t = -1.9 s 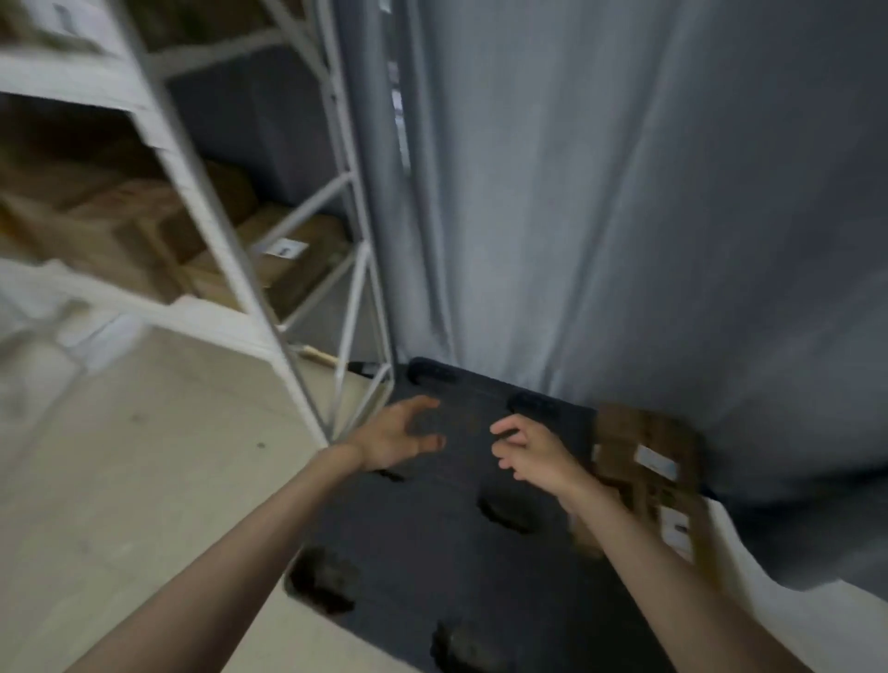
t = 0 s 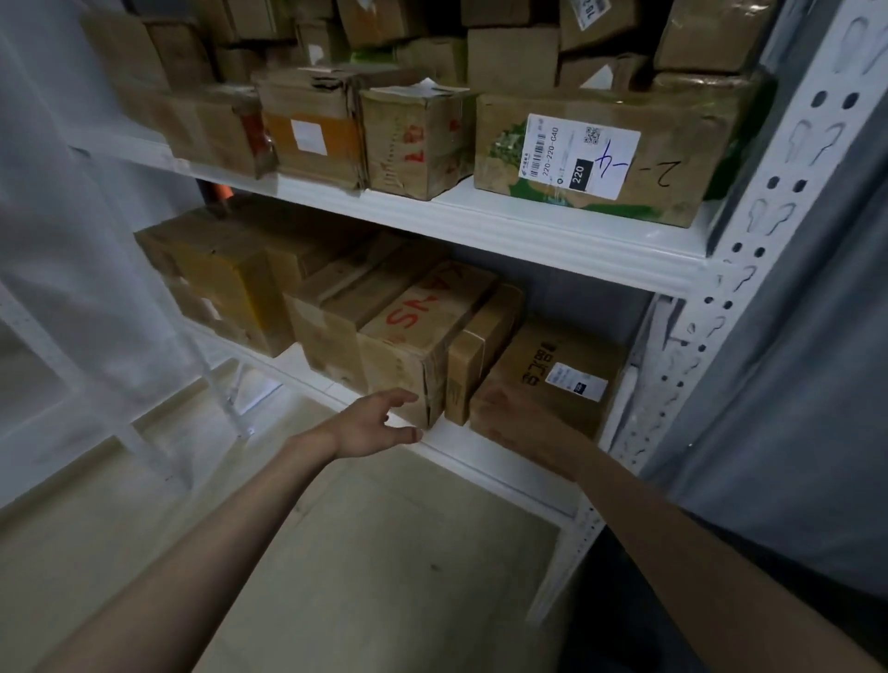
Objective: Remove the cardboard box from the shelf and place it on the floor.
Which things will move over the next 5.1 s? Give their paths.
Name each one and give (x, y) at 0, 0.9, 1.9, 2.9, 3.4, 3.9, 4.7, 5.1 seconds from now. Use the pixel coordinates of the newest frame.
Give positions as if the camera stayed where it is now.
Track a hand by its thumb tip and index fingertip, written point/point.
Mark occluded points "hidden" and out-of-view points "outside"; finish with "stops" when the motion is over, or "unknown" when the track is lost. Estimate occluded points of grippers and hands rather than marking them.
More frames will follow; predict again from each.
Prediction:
flat cardboard box with white label and scribbles: (481, 344) (472, 338) (458, 378) (418, 558) outside outside outside outside
left hand: (422, 430)/(417, 394) (422, 364)/(428, 350) (400, 361)/(401, 368) (400, 533)/(409, 517) outside outside outside outside
right hand: (476, 411)/(478, 401) (449, 333)/(480, 336) (419, 373)/(465, 377) (419, 541)/(468, 539) outside outside outside outside

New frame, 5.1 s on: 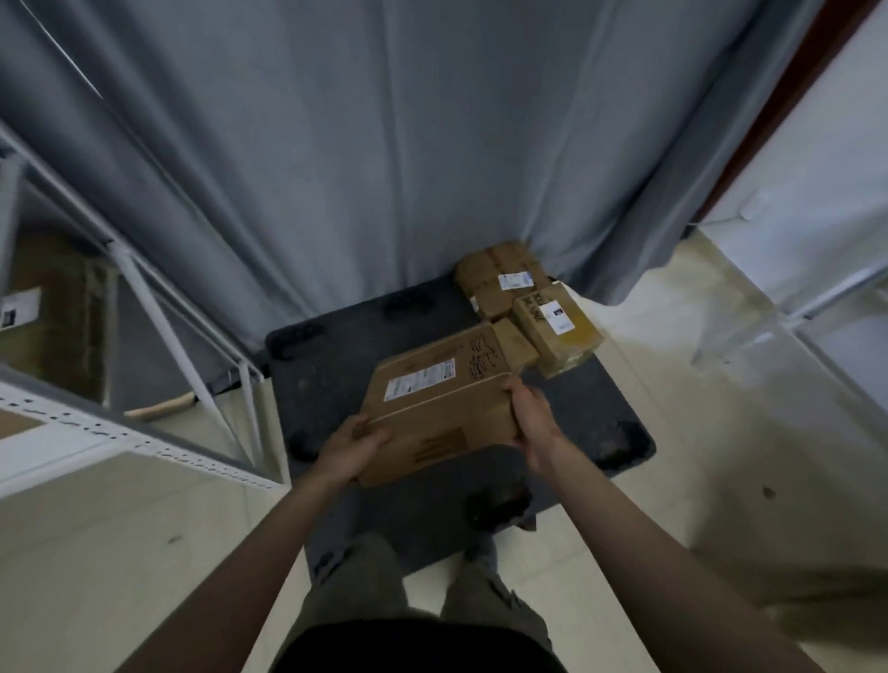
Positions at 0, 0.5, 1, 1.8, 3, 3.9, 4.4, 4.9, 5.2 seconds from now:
flat cardboard box with white label and scribbles: (437, 402) (439, 329) (434, 293) (420, 301) (416, 312) stops
left hand: (389, 421)/(373, 413) (399, 346)/(373, 336) (400, 292)/(378, 287) (408, 310)/(396, 316) (400, 308)/(395, 305) (192, 325)/(180, 305) outside outside outside
right hand: (504, 375)/(506, 386) (502, 295)/(502, 301) (485, 266)/(488, 279) (411, 317)/(410, 317) (418, 302)/(418, 300) (265, 262)/(252, 260) outside outside outside

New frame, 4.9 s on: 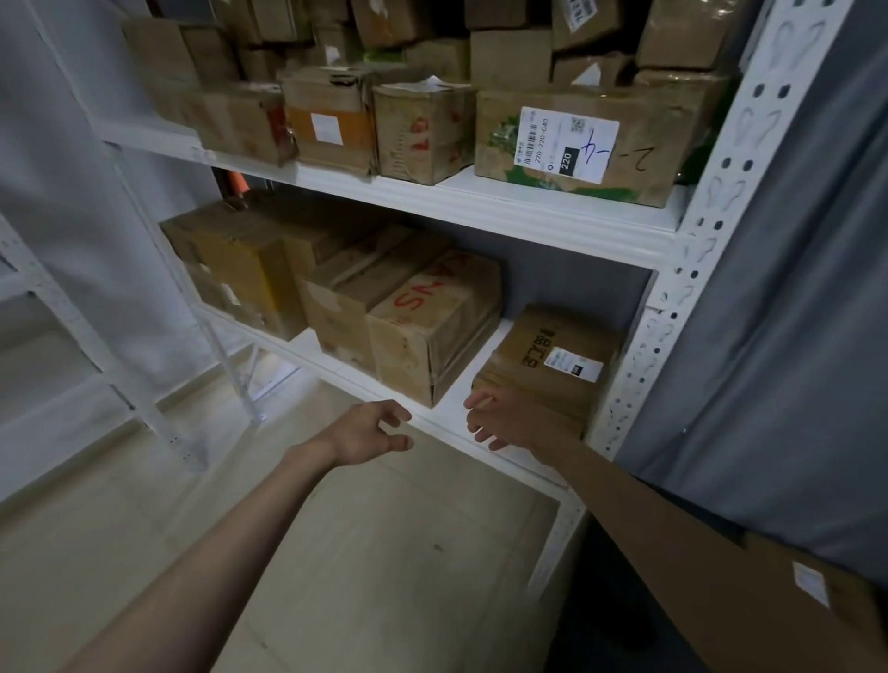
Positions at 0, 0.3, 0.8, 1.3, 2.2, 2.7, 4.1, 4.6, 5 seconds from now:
cardboard box with red KANS lettering: (433, 322) (433, 322) (433, 322) (420, 317) (438, 332) (440, 329) (416, 351) stops
left hand: (413, 443)/(409, 419) (405, 392)/(403, 376) (399, 336)/(392, 323) (398, 312)/(396, 301) (421, 329)/(410, 295) (426, 346)/(412, 307) (405, 368)/(369, 336) (395, 344)/(368, 328) (392, 350)/(369, 323)
right hand: (474, 416)/(468, 408) (466, 361)/(465, 358) (451, 326)/(449, 324) (426, 312)/(439, 314) (458, 340)/(461, 340) (455, 356)/(454, 360) (429, 404)/(429, 431) (421, 393)/(433, 419) (424, 395)/(433, 423)

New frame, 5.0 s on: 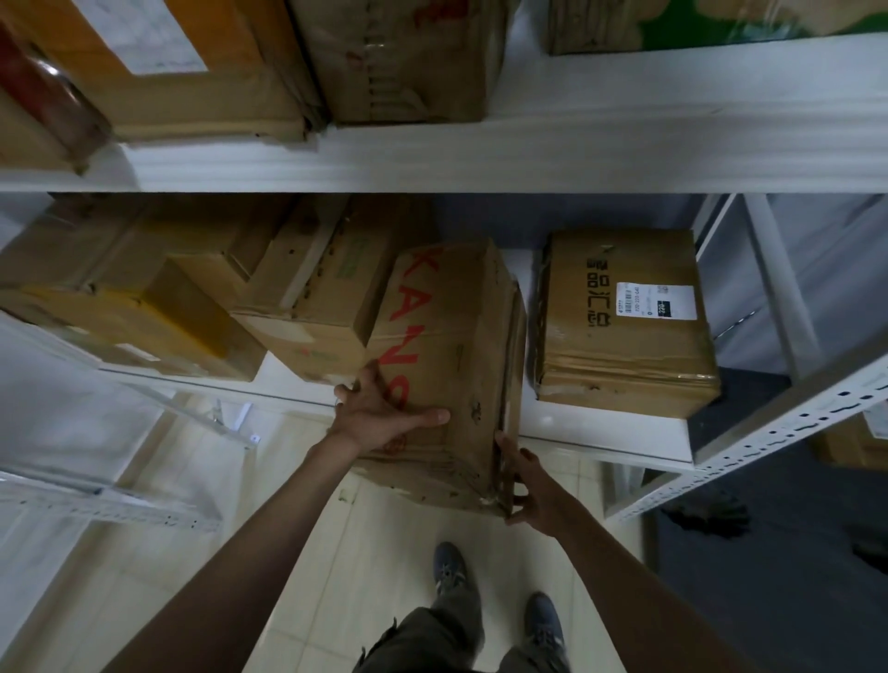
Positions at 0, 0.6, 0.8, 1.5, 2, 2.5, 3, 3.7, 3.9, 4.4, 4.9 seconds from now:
cardboard box with red KANS lettering: (444, 372) (417, 390) (433, 394) (597, 584) (786, 662) outside outside (824, 421) (773, 412) (712, 408) (692, 392)
left hand: (448, 415)/(375, 359) (401, 463)/(358, 452) (412, 476)/(390, 470) outside outside outside outside outside/(868, 405) (884, 386)/(843, 407) (749, 385)/(733, 404) (712, 411)/(708, 417)
right hand: (497, 435)/(509, 450) (508, 502)/(508, 488) (522, 534)/(539, 504) outside outside outside outside outside outside (821, 410)/(841, 418) (742, 422)/(778, 413)

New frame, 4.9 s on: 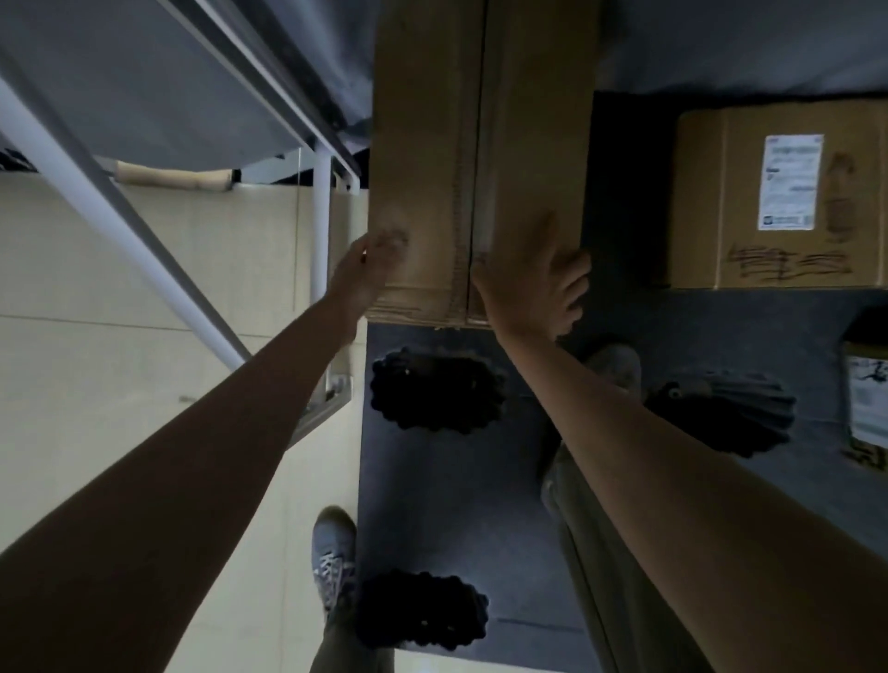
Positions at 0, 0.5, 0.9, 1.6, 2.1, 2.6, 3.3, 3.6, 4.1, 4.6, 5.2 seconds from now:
cardboard box with red KANS lettering: (479, 160) (479, 145) (486, 199) stops
left hand: (402, 239)/(406, 250) (425, 320)/(369, 285) unknown
right hand: (470, 257)/(561, 219) (509, 328)/(562, 271) unknown

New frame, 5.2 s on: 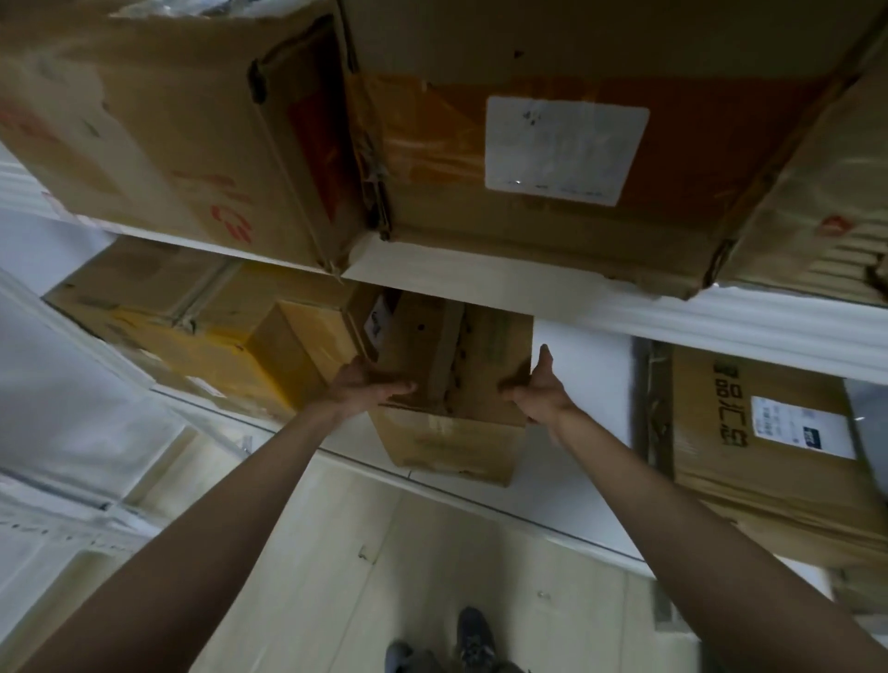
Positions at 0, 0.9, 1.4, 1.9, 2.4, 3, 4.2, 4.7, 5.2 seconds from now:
taped cardboard box with red and green stamps: (451, 386) (509, 489) outside outside hidden hidden outside outside outside
left hand: (416, 381)/(389, 376) (475, 538)/(435, 456) outside unknown
right hand: (501, 393)/(545, 345) (546, 547)/(595, 519) outside unknown

